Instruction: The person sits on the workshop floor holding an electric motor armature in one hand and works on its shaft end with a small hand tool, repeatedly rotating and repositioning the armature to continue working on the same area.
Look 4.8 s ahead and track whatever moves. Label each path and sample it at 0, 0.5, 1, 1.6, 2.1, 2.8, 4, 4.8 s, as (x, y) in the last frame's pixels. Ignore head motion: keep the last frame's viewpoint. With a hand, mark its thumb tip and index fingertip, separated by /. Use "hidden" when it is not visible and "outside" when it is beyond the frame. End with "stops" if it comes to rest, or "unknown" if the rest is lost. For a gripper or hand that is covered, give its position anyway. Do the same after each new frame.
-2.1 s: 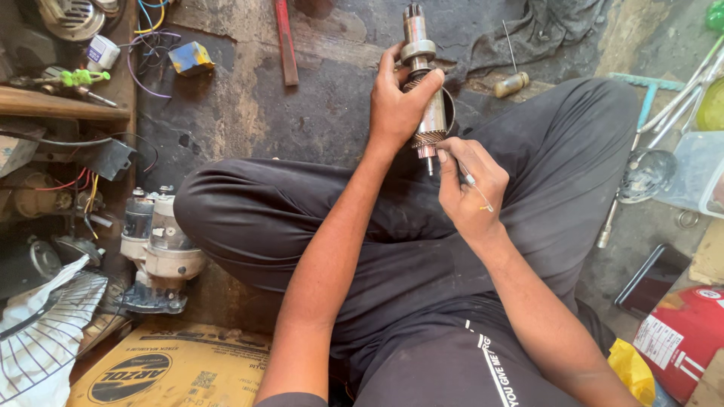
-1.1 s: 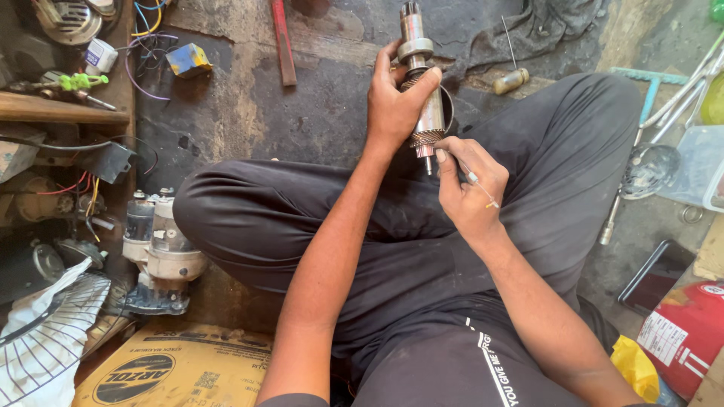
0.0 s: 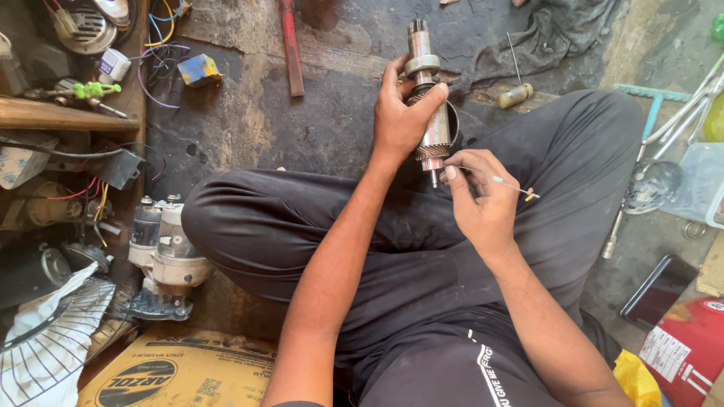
thin metal wire tool: (491, 179) (478, 185) (476, 198) (478, 193) (502, 162) (484, 178) (489, 169) (496, 190)

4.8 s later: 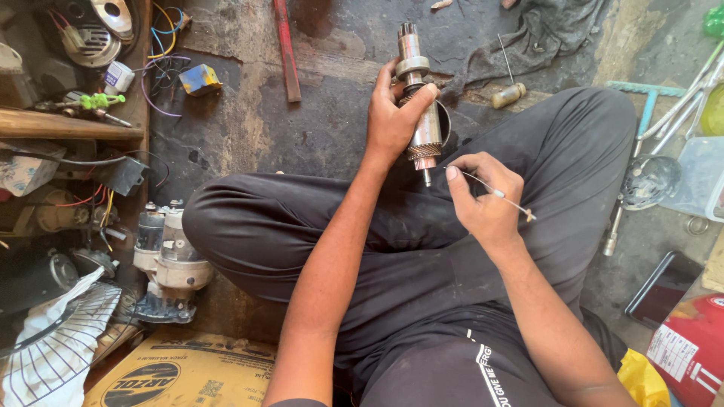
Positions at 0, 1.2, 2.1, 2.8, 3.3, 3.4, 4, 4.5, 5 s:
thin metal wire tool: (492, 189) (484, 175) (468, 186) (470, 185) (466, 184) (469, 177) (470, 181) (465, 182) (455, 186)
right hand: (452, 166)/(455, 165) (445, 167)/(443, 165) (441, 162)/(442, 157) (440, 163)/(441, 158) stops

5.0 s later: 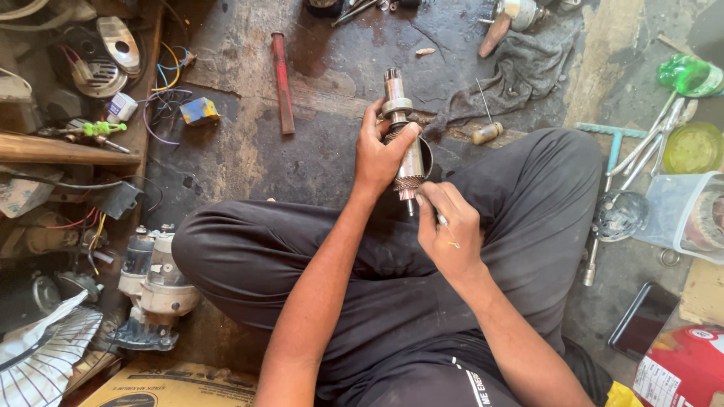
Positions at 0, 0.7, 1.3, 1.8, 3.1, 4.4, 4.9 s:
thin metal wire tool: (439, 216) (471, 216) (444, 234) (437, 229) (470, 232) (466, 221) (456, 221)
right hand: (422, 198)/(422, 189) (435, 203)/(441, 202) (428, 209)/(428, 200) (429, 205)/(423, 189) (462, 218)/(449, 198) (443, 203)/(444, 192) (439, 205)/(437, 199)

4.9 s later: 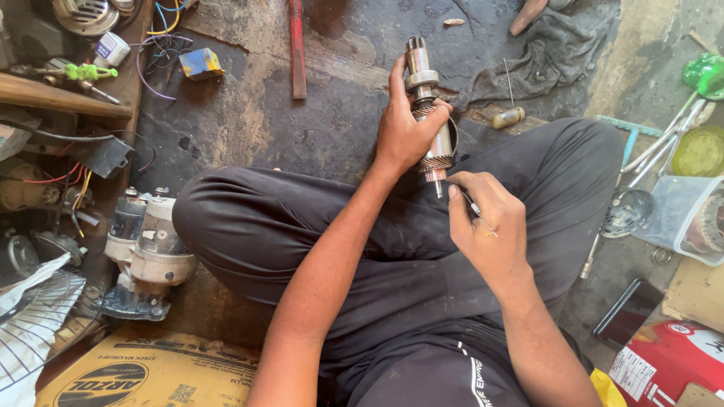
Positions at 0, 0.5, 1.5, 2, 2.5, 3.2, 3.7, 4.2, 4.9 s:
thin metal wire tool: (472, 206) (467, 205) (436, 197) (437, 190) (451, 190) (459, 196) (453, 201) (453, 208) (451, 210)
left hand: (446, 107)/(403, 53) (446, 108)/(404, 52) (433, 101)/(400, 51) (430, 101)/(397, 52) (435, 101)/(403, 52) stops
right hand: (455, 188)/(454, 181) (453, 188)/(454, 178) (436, 175)/(437, 156) (435, 169)/(436, 153) (443, 173)/(438, 162) (445, 177)/(444, 165) (446, 180)/(446, 163) stops

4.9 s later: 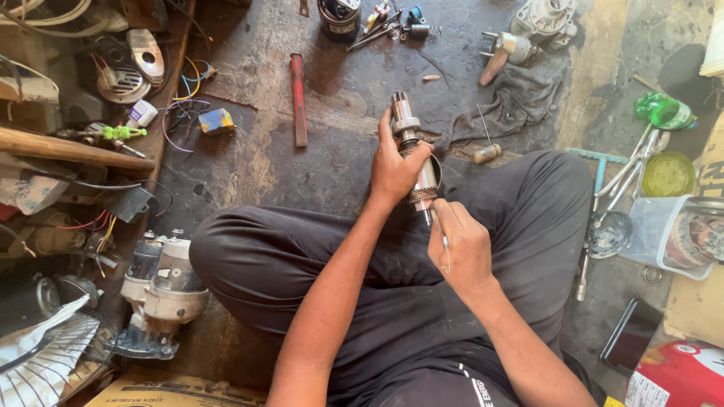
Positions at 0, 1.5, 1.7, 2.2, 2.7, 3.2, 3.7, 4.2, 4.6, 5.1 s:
thin metal wire tool: (445, 239) (476, 247) (490, 226) (473, 224) (468, 224) (458, 231) (457, 229) (449, 234) stops
right hand: (437, 215)/(434, 199) (457, 226)/(456, 217) (456, 209)/(460, 206) (441, 212)/(439, 209) (440, 212)/(437, 208) (440, 211)/(437, 205) (438, 209)/(437, 202) (439, 214)/(436, 198) stops

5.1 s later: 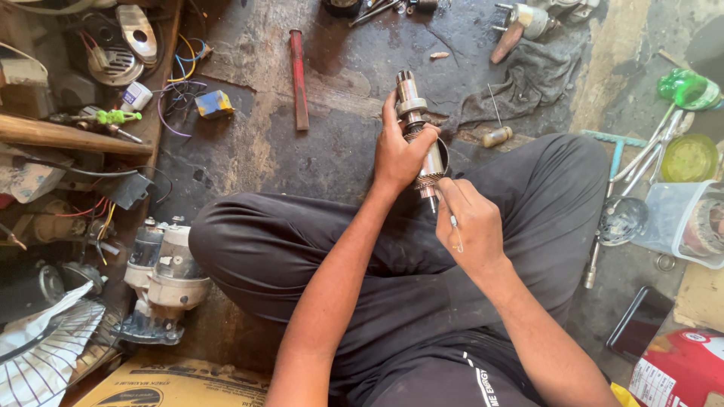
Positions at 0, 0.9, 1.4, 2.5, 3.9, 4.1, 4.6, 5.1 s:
thin metal wire tool: (451, 218) (487, 214) (473, 215) (463, 217) (461, 219) (455, 218) (544, 204) (509, 185)
left hand: (434, 129)/(396, 87) (430, 131)/(396, 87) (428, 132)/(397, 89) (434, 131)/(400, 88) (430, 132)/(396, 89) (430, 131)/(396, 91) (441, 146)/(428, 115) (455, 164)/(448, 158)
right hand: (443, 198)/(439, 183) (452, 201)/(449, 193) (444, 198)/(445, 191) (448, 199)/(444, 185) (446, 199)/(441, 187) (442, 200)/(438, 189) (490, 191)/(494, 183) (511, 208)/(493, 171)

